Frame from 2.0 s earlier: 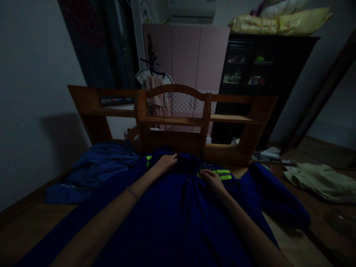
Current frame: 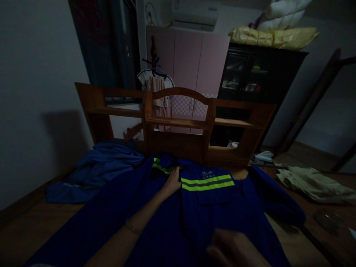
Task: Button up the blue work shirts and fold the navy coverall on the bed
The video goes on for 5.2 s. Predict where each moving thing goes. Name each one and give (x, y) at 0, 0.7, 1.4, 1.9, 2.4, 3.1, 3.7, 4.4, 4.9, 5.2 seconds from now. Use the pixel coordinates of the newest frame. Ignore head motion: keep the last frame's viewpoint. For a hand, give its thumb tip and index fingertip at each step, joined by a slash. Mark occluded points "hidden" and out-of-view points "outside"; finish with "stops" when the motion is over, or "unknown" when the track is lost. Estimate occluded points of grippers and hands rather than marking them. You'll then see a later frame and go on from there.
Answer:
navy coverall with reflective stripes: (184, 217) (182, 209) (180, 214) (183, 212) (183, 212) (183, 214) (183, 215) (183, 217) (183, 213) (182, 211)
left hand: (185, 181)/(184, 169) (178, 176)/(180, 174) (178, 178)/(179, 176) (179, 174)/(181, 169) (184, 177)/(187, 175) (188, 175)/(188, 174) (187, 176)/(186, 177) (189, 178)/(189, 174) stops
right hand: (210, 250)/(216, 259) (192, 178)/(196, 166) (189, 191)/(189, 194) (197, 172)/(194, 172) (191, 176)/(188, 176) (190, 176)/(190, 177) (190, 176)/(190, 178) (192, 175)/(191, 178) (203, 174)/(204, 171) (238, 195)/(242, 184)

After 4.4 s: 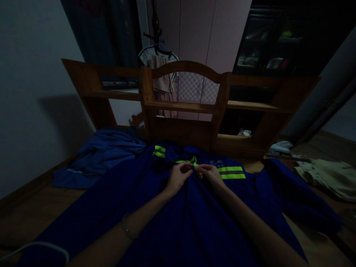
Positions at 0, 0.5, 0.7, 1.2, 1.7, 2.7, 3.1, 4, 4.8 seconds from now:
navy coverall with reflective stripes: (186, 212) (185, 207) (185, 206) (187, 209) (199, 212) (183, 211) (181, 208) (181, 201) (180, 200)
left hand: (193, 170)/(193, 166) (193, 168)/(192, 166) (195, 169)/(192, 165) (195, 170)/(193, 165) (197, 180)/(197, 165) (183, 169)/(182, 161) (179, 169)/(184, 162) (178, 162)/(183, 157) (181, 178)/(180, 174)
right hand: (197, 167)/(196, 170) (210, 166)/(211, 163) (252, 192)/(257, 180) (301, 228)/(287, 212) (304, 207)/(298, 195) (193, 194)/(192, 196) (196, 190)/(191, 173) (194, 155)/(194, 154) (190, 178)/(186, 173)

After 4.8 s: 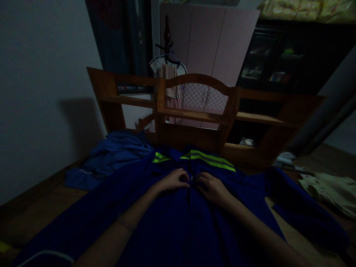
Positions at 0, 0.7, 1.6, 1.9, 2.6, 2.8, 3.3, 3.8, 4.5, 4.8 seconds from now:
navy coverall with reflective stripes: (189, 208) (193, 210) (193, 213) (194, 215) stops
left hand: (190, 186)/(189, 181) (191, 184)/(189, 184) (188, 178)/(190, 179) (194, 179)/(197, 179) (199, 178)/(200, 179) (200, 177)/(199, 180) (196, 181)/(196, 179) (195, 181)/(193, 176) (196, 178)/(193, 173) (198, 178)/(193, 172)
right hand: (199, 186)/(195, 181) (202, 190)/(196, 188) (200, 187)/(194, 178) (204, 180)/(199, 178) (205, 181)/(203, 179) (203, 182)/(203, 180) (201, 184)/(201, 181) (203, 182)/(200, 180) (202, 185)/(201, 180) (202, 186)/(200, 181)

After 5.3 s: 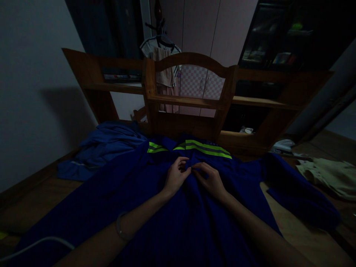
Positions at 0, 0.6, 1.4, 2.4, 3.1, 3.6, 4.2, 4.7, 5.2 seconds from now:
left hand: (191, 169)/(190, 160) (190, 168)/(190, 162) (192, 165)/(190, 165) (192, 166)/(192, 166) (191, 167)/(192, 161) (193, 169)/(193, 163) (194, 168)/(194, 164) (191, 169)/(193, 167) (193, 170)/(192, 168)

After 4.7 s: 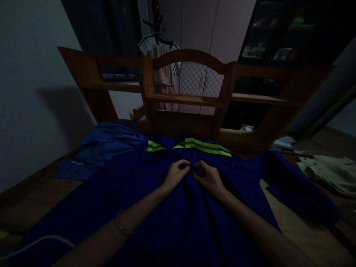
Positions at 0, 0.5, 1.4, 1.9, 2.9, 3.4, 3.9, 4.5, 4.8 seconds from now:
navy coverall with reflective stripes: (185, 201) (185, 201) (185, 201) (186, 201) (188, 202) (187, 199) (187, 190) (186, 200) (189, 200)
left hand: (190, 167)/(192, 165) (192, 168)/(191, 166) (190, 168)/(190, 167) (190, 168)/(188, 166) (161, 158)/(156, 142) (133, 144)/(133, 139) (135, 118)/(136, 119) (169, 143)/(162, 129) (189, 169)/(190, 165)
right hand: (194, 173)/(195, 168) (194, 174)/(194, 169) (194, 173)/(194, 168) (194, 172)/(194, 168) (238, 156)/(236, 150) (258, 161)/(255, 157) (242, 143)/(250, 135) (207, 194)/(204, 177) (216, 171)/(213, 161)

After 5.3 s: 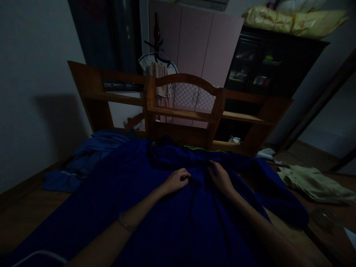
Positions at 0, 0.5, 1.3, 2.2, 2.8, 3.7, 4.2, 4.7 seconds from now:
left hand: (188, 179)/(193, 179) (198, 181)/(199, 183) (195, 175)/(197, 178) (185, 188)/(191, 185) (193, 175)/(192, 174) (195, 181)/(197, 180) (195, 181)/(196, 179) (197, 177)/(198, 179)
right hand: (209, 169)/(208, 162) (204, 185)/(201, 183) (202, 189)/(196, 183) (203, 181)/(198, 173) (208, 173)/(201, 167) (202, 179)/(198, 179) (201, 181)/(201, 181) (203, 183)/(202, 180)

